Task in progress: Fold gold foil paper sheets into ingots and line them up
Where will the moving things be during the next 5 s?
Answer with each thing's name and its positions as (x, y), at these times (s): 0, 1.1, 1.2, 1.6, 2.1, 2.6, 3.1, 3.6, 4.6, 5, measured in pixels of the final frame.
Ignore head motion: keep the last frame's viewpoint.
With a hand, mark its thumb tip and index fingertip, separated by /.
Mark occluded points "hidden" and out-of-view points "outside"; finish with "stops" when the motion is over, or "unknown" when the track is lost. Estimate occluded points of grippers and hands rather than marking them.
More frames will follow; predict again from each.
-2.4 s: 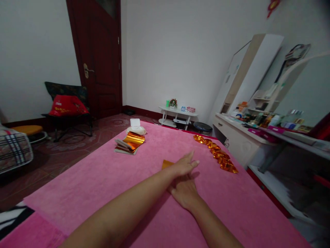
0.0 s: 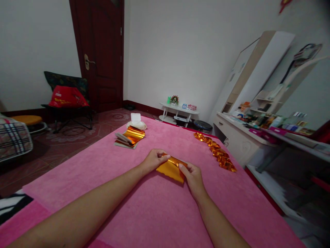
gold foil paper sheet: (172, 169) (174, 161) (175, 161) (174, 160) (174, 159) (168, 164) (166, 179) (168, 184) (176, 166) (179, 155)
left hand: (172, 157)/(169, 161) (169, 154)/(168, 153) (171, 159)/(170, 151) (171, 161)/(171, 157) (167, 150)/(170, 152) (165, 152)/(165, 147) (160, 169)/(168, 163) (160, 200)/(172, 191) (171, 159)/(165, 165) (173, 159)/(175, 160)
right hand: (180, 164)/(177, 164) (181, 163)/(180, 162) (181, 163)/(181, 160) (183, 162)/(186, 154) (184, 167)/(181, 165) (182, 173)/(176, 172) (174, 190)/(171, 189) (178, 197)/(172, 198) (185, 160)/(186, 166) (189, 160)/(184, 159)

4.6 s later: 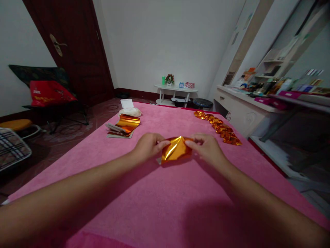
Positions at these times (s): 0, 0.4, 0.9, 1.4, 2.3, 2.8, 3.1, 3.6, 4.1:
gold foil paper sheet: (176, 150) (179, 137) (173, 148) stops
left hand: (170, 143)/(164, 151) (172, 143)/(175, 144) (166, 157)/(167, 160) (163, 152)/(160, 156) (161, 151)/(160, 155) (162, 151)/(160, 154) (161, 152)/(159, 155) (161, 151)/(159, 155) (162, 149)/(161, 153)
right hand: (186, 142)/(188, 148) (190, 142)/(185, 142) (183, 159)/(181, 160) (184, 157)/(187, 160) (185, 155)/(188, 160) (186, 153)/(187, 158) (185, 152)/(185, 156) (186, 149)/(185, 155) (182, 152)/(184, 151)

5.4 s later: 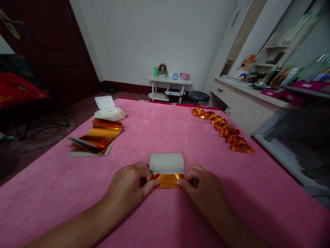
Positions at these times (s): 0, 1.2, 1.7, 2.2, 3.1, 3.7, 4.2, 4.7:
left hand: (155, 180)/(147, 186) (154, 176)/(149, 184) (154, 178)/(148, 180) (154, 178)/(150, 173) (169, 190)/(184, 182) (161, 195)/(179, 182) (148, 201)/(166, 183) (152, 195)/(166, 187)
right hand: (181, 179)/(188, 187) (185, 175)/(188, 185) (184, 175)/(188, 184) (183, 174)/(187, 185) (189, 172)/(189, 178) (180, 190)/(174, 170) (179, 193)/(170, 179) (191, 203)/(179, 185)

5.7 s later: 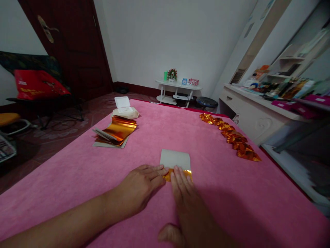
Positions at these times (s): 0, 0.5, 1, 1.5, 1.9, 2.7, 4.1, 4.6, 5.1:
gold foil paper sheet: (176, 164) (177, 167) (181, 147) (181, 145) (181, 146) (184, 153) (190, 152) (187, 155) (186, 151)
left hand: (156, 188)/(169, 184) (158, 186)/(168, 182) (177, 152)/(176, 149) (177, 148)/(177, 150) (177, 151)/(176, 154) (174, 150)/(174, 159) (173, 154)/(163, 170) (182, 160)/(177, 176) (183, 158)/(180, 177)
right hand: (158, 234)/(171, 178) (185, 170)/(188, 156) (189, 153)/(193, 141) (191, 151)/(190, 160) (193, 151)/(190, 158) (187, 157)/(184, 162) (191, 159)/(186, 166) (188, 162)/(184, 166) (181, 160)/(180, 176)

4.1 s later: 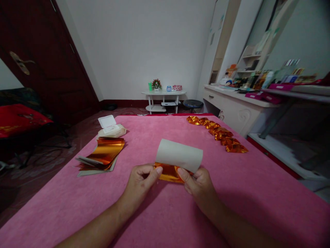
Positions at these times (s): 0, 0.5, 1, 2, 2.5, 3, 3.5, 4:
gold foil paper sheet: (177, 161) (174, 165) (172, 161) (165, 159) (171, 160) (171, 162) (170, 164) (172, 162)
left hand: (160, 167)/(153, 186) (169, 171)/(169, 189) (170, 169)/(171, 190) (162, 164)/(164, 179) (178, 185)/(171, 188) (163, 169)/(159, 186) (167, 170)/(172, 176) (171, 171)/(178, 178)
right hand: (178, 168)/(176, 176) (177, 171)/(174, 177) (167, 172)/(171, 189) (193, 156)/(183, 167) (184, 163)/(182, 178) (182, 167)/(178, 177) (185, 166)/(183, 177) (181, 164)/(179, 174)

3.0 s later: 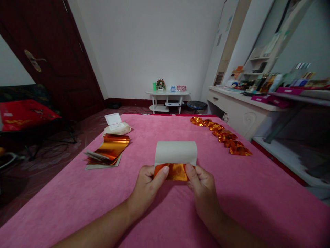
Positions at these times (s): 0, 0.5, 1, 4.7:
gold foil paper sheet: (175, 161) (174, 162) (177, 160) (181, 165)
left hand: (168, 166)/(163, 182) (171, 168)/(176, 174) (175, 169)/(182, 176) unknown
right hand: (186, 166)/(182, 175) (189, 165)/(187, 175) (185, 163)/(183, 173) (184, 164)/(185, 158)

